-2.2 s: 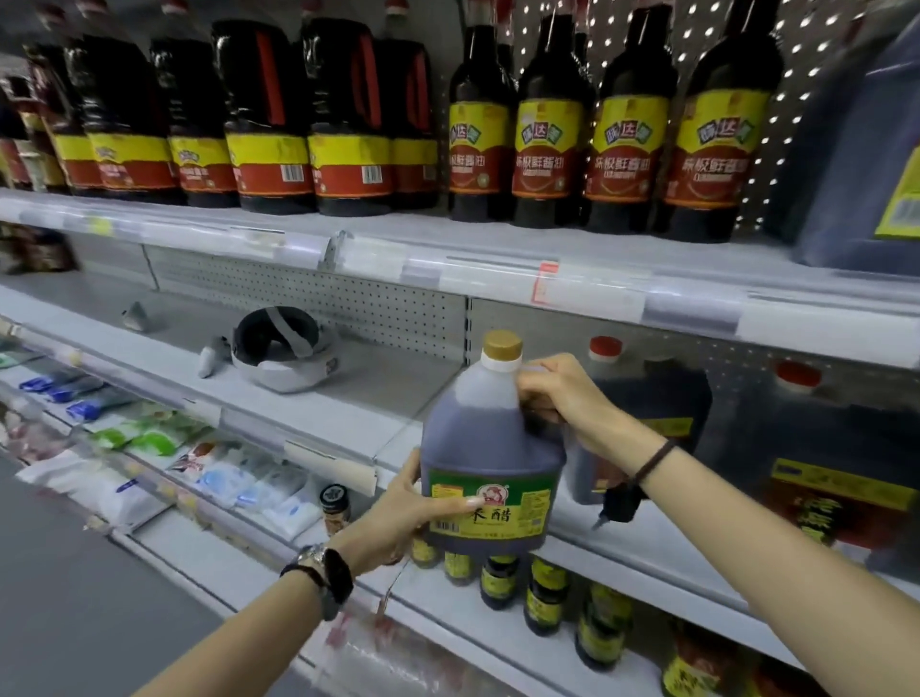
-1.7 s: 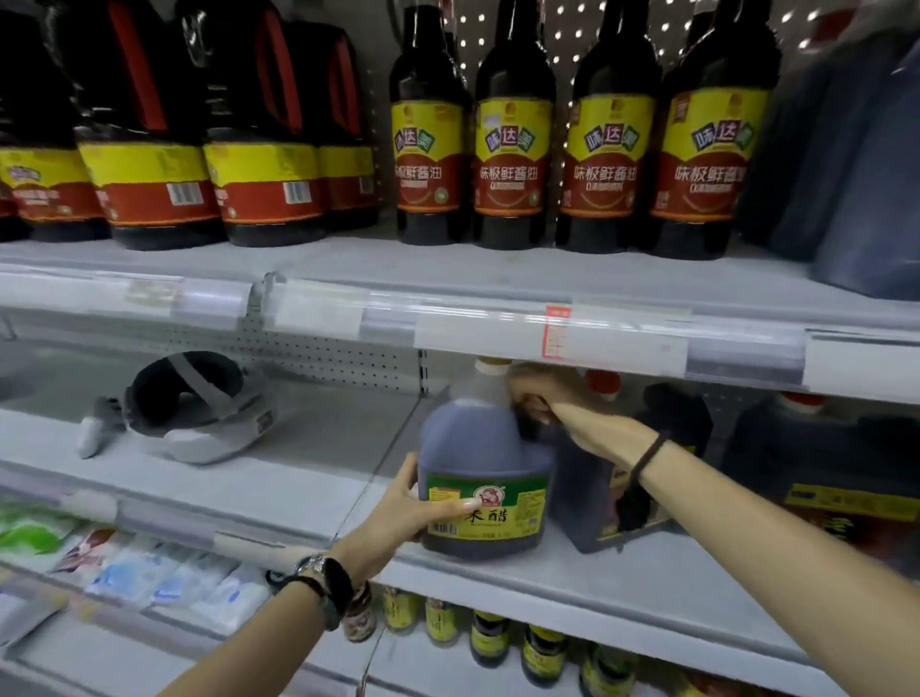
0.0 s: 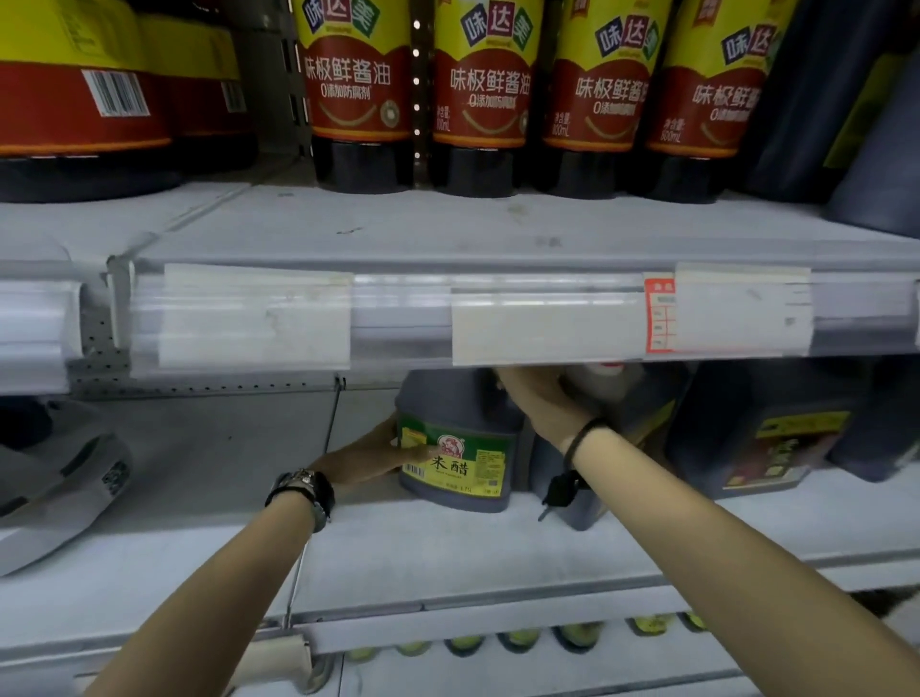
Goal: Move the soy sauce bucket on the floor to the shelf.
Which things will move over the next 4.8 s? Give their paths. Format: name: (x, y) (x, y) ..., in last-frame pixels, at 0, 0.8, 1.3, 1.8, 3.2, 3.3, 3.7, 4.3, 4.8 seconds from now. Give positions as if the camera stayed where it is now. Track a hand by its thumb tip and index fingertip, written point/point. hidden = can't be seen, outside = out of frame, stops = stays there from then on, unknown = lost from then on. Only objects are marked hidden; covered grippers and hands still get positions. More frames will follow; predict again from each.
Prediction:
gold-capped vinegar jug with green and yellow label: (460, 435) (458, 416) stops
left hand: (453, 459)/(446, 423) (532, 492)/(496, 436) outside outside outside outside outside outside outside
right hand: (474, 346)/(487, 350) (561, 515)/(554, 467) outside outside outside outside outside outside outside

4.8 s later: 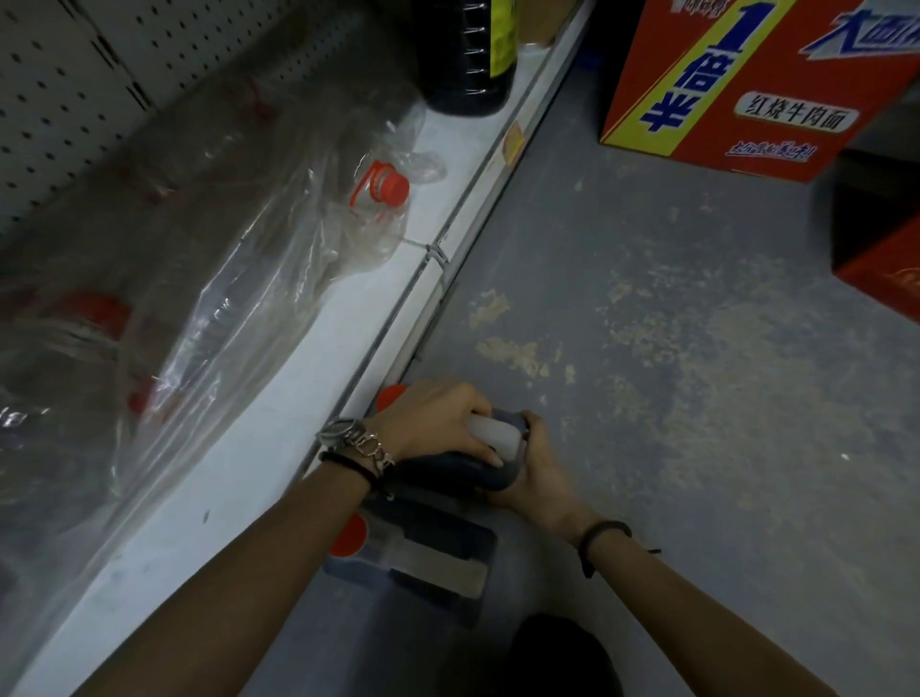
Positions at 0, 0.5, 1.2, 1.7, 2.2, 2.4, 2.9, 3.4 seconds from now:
red-capped dark jug with maroon and yellow label: (460, 448) (468, 394) (616, 100) hidden hidden hidden hidden hidden
left hand: (505, 459)/(480, 438) (558, 372)/(504, 340) unknown
right hand: (475, 477)/(504, 418) (554, 440)/(537, 379) outside/(540, 271) unknown

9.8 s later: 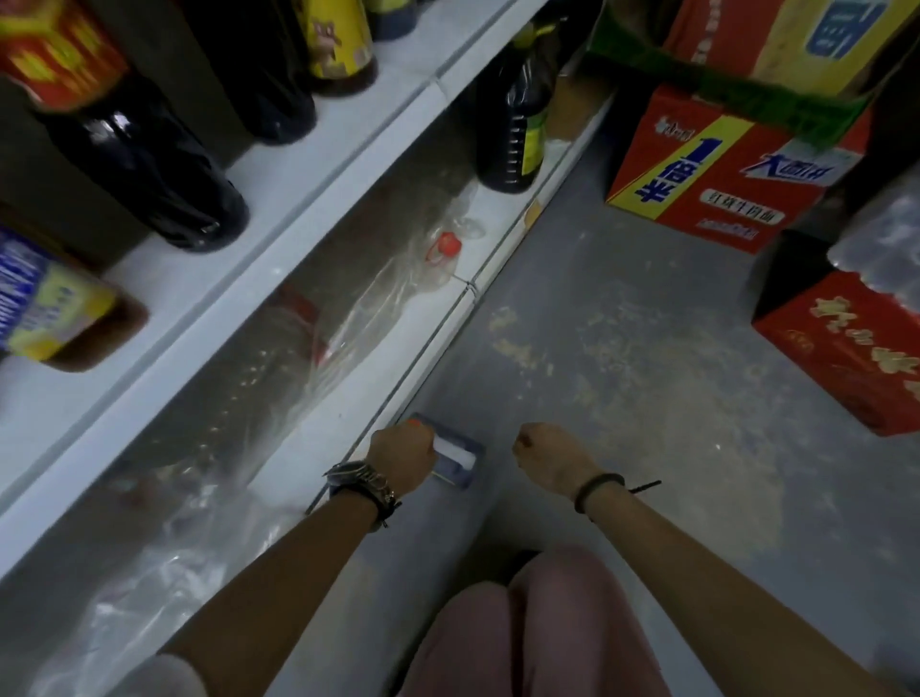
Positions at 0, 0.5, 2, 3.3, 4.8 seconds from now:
red-capped dark jug with maroon and yellow label: (450, 456) (450, 456) (469, 432) (569, 39) hidden
left hand: (426, 433)/(420, 428) (433, 469)/(440, 450) (443, 473)/(446, 434) (433, 227)/outside unknown
right hand: (519, 442)/(527, 462) (490, 451)/(495, 457) (454, 428)/(473, 426) unknown

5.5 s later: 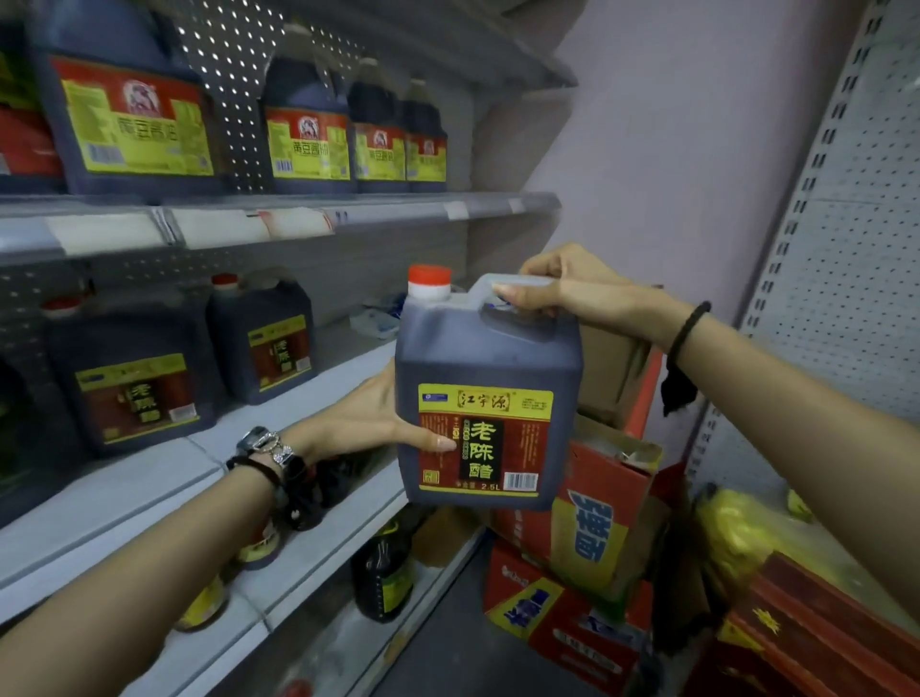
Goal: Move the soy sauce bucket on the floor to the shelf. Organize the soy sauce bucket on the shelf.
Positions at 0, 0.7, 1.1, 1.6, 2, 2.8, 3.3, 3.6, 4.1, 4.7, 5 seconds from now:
red-capped dark jug with maroon and yellow label: (489, 398) (452, 325) (419, 307) (366, 312) (355, 321) (360, 308) stops
left hand: (446, 440)/(444, 378) (440, 343)/(414, 312) (418, 323)/(381, 299) (375, 320)/(327, 307) (369, 322)/(328, 314) (367, 316)/(329, 287) (406, 257)/(392, 235) (419, 212)/(413, 213) (336, 176)/(344, 184) (300, 170)/(273, 131) (308, 192)/(256, 152)
right hand: (491, 289)/(520, 310) (456, 259)/(463, 272) (427, 250)/(430, 260) (372, 258)/(357, 248) unknown

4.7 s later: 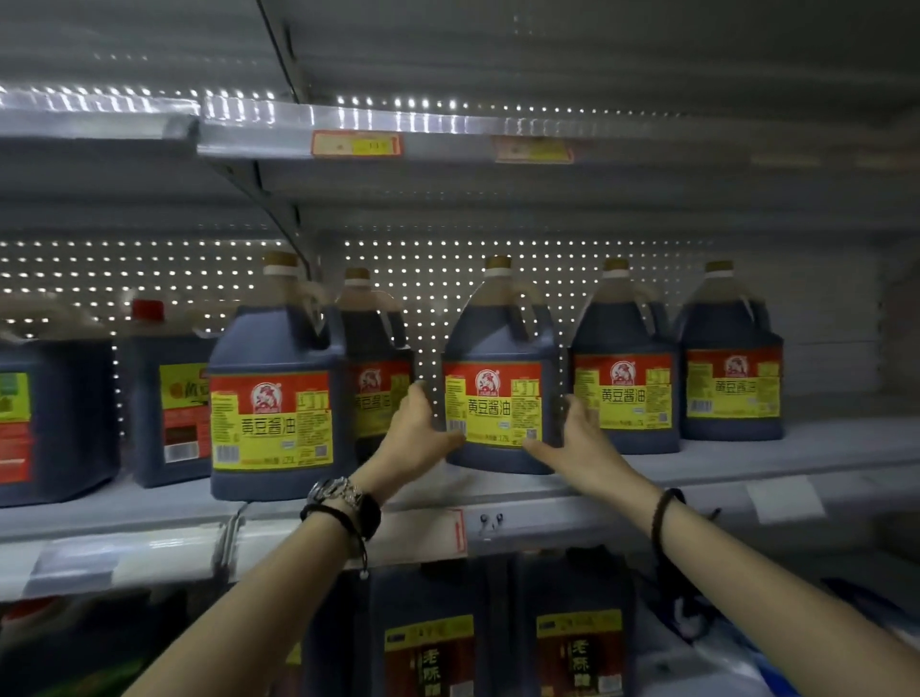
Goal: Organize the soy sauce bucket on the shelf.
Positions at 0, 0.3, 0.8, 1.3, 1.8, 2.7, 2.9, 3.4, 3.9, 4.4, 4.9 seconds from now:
left hand: (463, 437)/(441, 390) (477, 462)/(443, 403) (490, 455)/(457, 403) (493, 463)/(462, 404) (489, 469)/(463, 413) (638, 447)/(539, 399) (621, 448)/(547, 396) (629, 443)/(580, 405) (630, 455)/(583, 410) (674, 412)/(617, 339) (745, 423)/(675, 388)
right hand: (517, 436)/(556, 392) (509, 444)/(547, 403) (517, 442)/(536, 397) (526, 438)/(530, 398) (534, 439)/(530, 418) (645, 437)/(656, 395) (647, 443)/(647, 398) (658, 444)/(646, 405) (653, 436)/(645, 402) (709, 403)/(699, 401) (777, 403)/(778, 378)

